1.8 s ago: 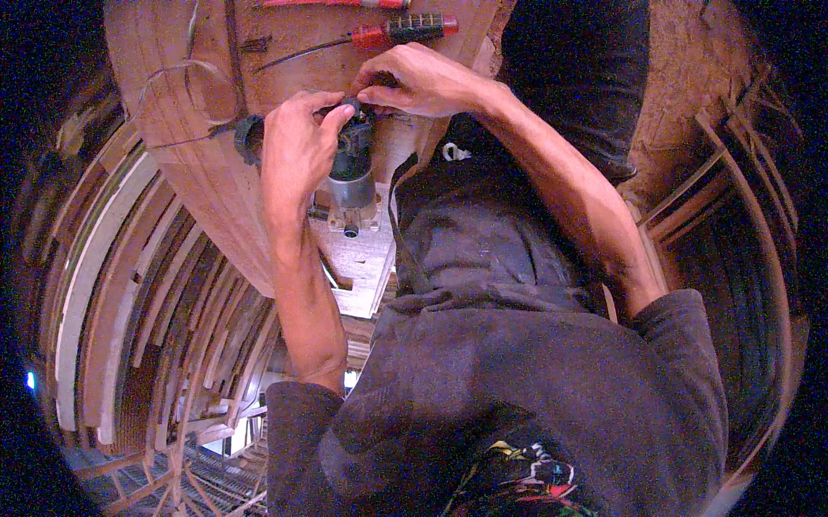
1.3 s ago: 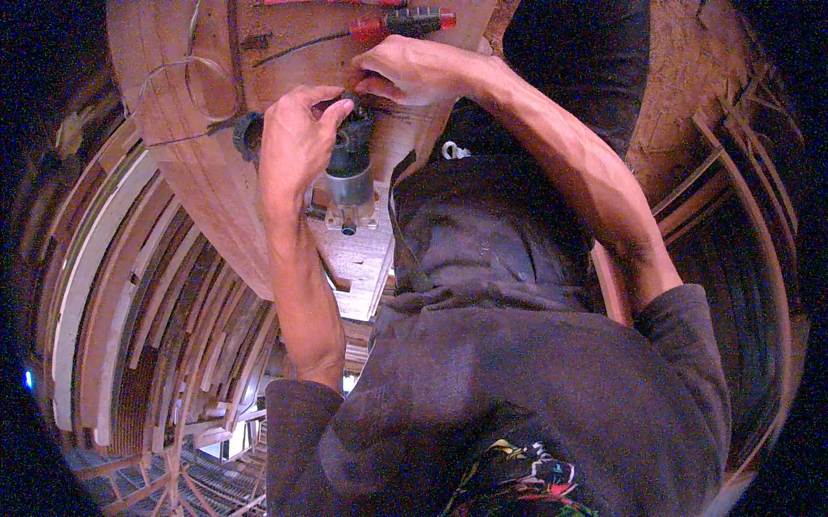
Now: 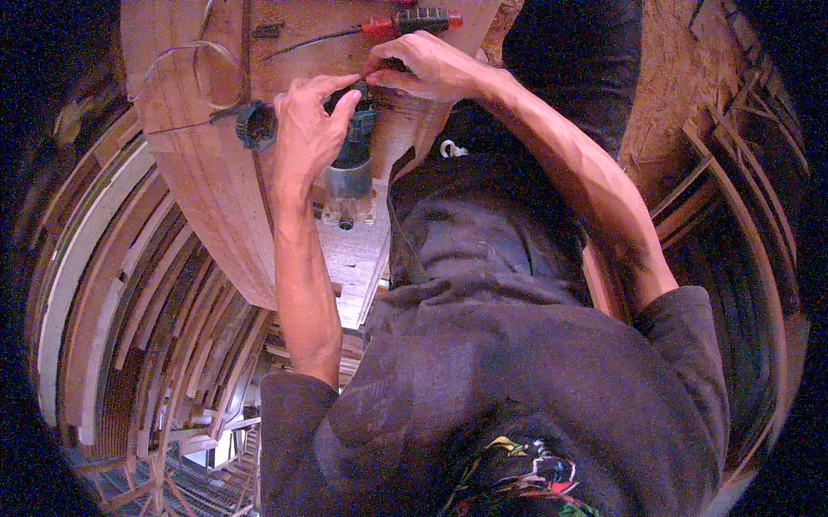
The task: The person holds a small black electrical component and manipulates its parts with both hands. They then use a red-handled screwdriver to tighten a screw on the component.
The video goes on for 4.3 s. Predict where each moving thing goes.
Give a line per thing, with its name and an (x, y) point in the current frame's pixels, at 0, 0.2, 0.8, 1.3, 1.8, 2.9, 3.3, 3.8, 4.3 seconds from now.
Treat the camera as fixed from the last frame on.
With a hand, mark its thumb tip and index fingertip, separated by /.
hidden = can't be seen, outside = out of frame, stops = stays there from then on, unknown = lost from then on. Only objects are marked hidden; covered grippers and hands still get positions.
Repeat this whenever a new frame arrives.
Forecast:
small black electrical switch: (354, 89) (356, 87) (357, 85) (353, 85) (349, 84) (342, 91) (344, 91) (344, 98) (340, 102)
screwdriver with red and black handle: (393, 67) (389, 61) (379, 70) (381, 75) (374, 69) hidden hidden hidden hidden
left hand: (355, 93)/(353, 79) (354, 92)/(353, 76) (358, 84)/(349, 79) (358, 83)/(355, 77) (348, 91)/(343, 71) (338, 94)/(342, 72) (334, 97)/(342, 76) (336, 106)/(336, 83) (335, 111)/(330, 91)
right hand: (371, 80)/(374, 72) (369, 78)/(374, 65) (372, 82)/(362, 62) (369, 83)/(369, 64) (366, 76)/(363, 57) (361, 81)/(355, 69) (362, 79)/(351, 67) (349, 87)/(350, 74) (344, 86)/(349, 95)

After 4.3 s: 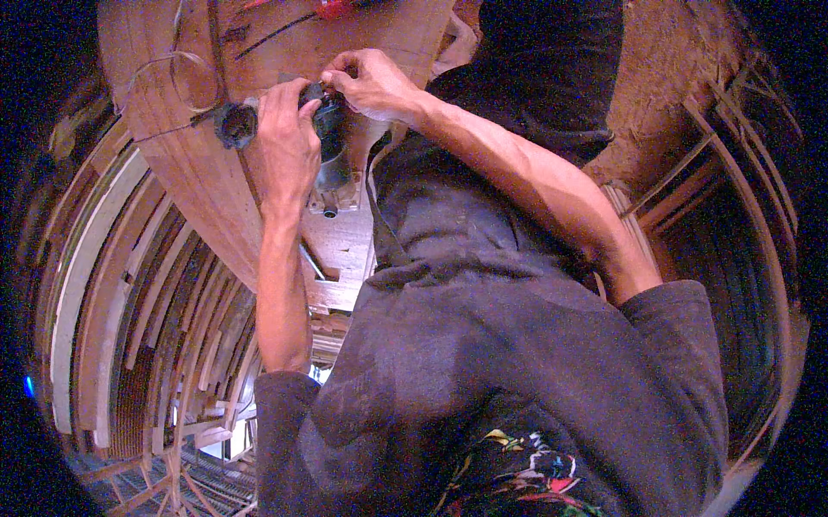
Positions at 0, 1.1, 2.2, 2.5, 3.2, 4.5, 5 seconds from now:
small black electrical switch: (314, 93) (311, 91) (315, 88) (318, 88) (316, 95) (352, 86) (336, 103)
screwdriver with red and black handle: hidden hidden (347, 71) (364, 86) (375, 64) (391, 78) (386, 78)
left hand: (310, 102)/(304, 83) (310, 96)/(301, 82) (317, 95)/(300, 81) (331, 90)/(305, 79) (348, 81)/(310, 83) (353, 90)/(355, 82) (343, 103)/(330, 93)
right hand: (320, 76)/(327, 84) (333, 92)/(328, 85) (332, 82)/(334, 74) (319, 74)/(338, 86) (348, 74)/(363, 77) (365, 71)/(376, 77) (369, 76)/(373, 78)

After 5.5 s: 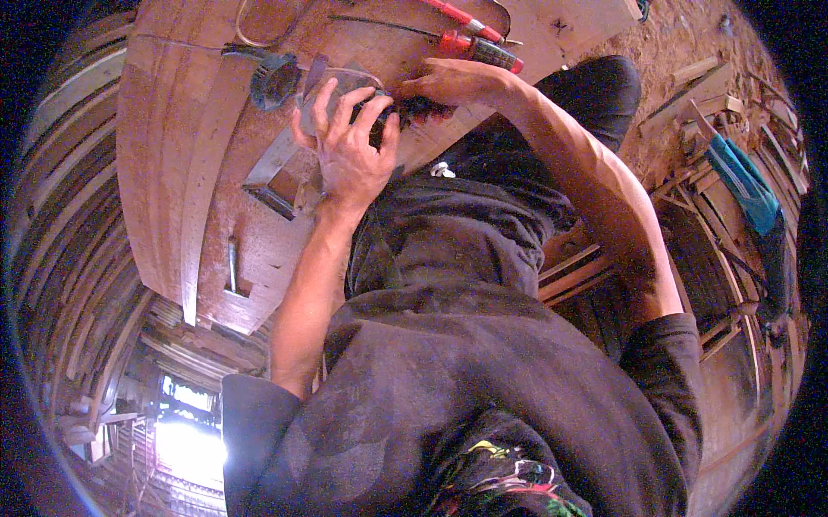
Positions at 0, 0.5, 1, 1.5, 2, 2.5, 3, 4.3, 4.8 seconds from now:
small black electrical switch: (387, 112) (400, 114) hidden hidden hidden (397, 102) (392, 101) (389, 89) (380, 83)
screwdriver with red and black handle: (424, 109) (438, 113) (439, 114) (431, 108) (426, 112) (418, 115) (412, 115) (407, 110) (402, 107)
left hand: (393, 117)/(388, 104) (406, 115)/(401, 102) (404, 102)/(400, 96) (405, 103)/(401, 95) (401, 83)/(393, 83) (393, 82)/(385, 83) (387, 86)/(382, 82) (388, 87)/(381, 83) (380, 76)/(373, 71)
right hand: (394, 97)/(407, 115) (413, 96)/(405, 111) (412, 93)/(403, 108) (406, 89)/(402, 107) (409, 93)/(402, 103) (405, 98)/(399, 100) (400, 99)/(393, 97) (397, 94)/(397, 92) (394, 91)/(391, 83)

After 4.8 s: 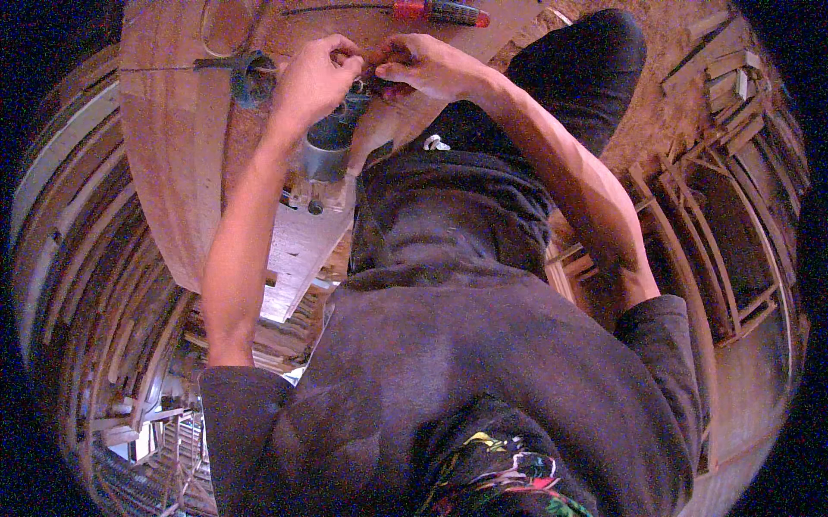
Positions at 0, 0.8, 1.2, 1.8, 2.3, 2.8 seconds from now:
small black electrical switch: (361, 67) (364, 70) (366, 71) (366, 71) (368, 62) (376, 57)
screwdriver with red and black handle: (387, 87) (392, 87) (388, 88) (391, 85) (398, 71) (428, 24)
left hand: (357, 61)/(352, 57) (362, 75)/(356, 65) (363, 75)/(357, 65) (364, 69)/(360, 61) (375, 79)/(375, 60) (370, 63)/(365, 51)
right hand: (375, 73)/(373, 65) (371, 72)/(367, 65) (377, 67)/(373, 55) (379, 68)/(378, 52) (387, 51)/(396, 39) (429, 15)/outside

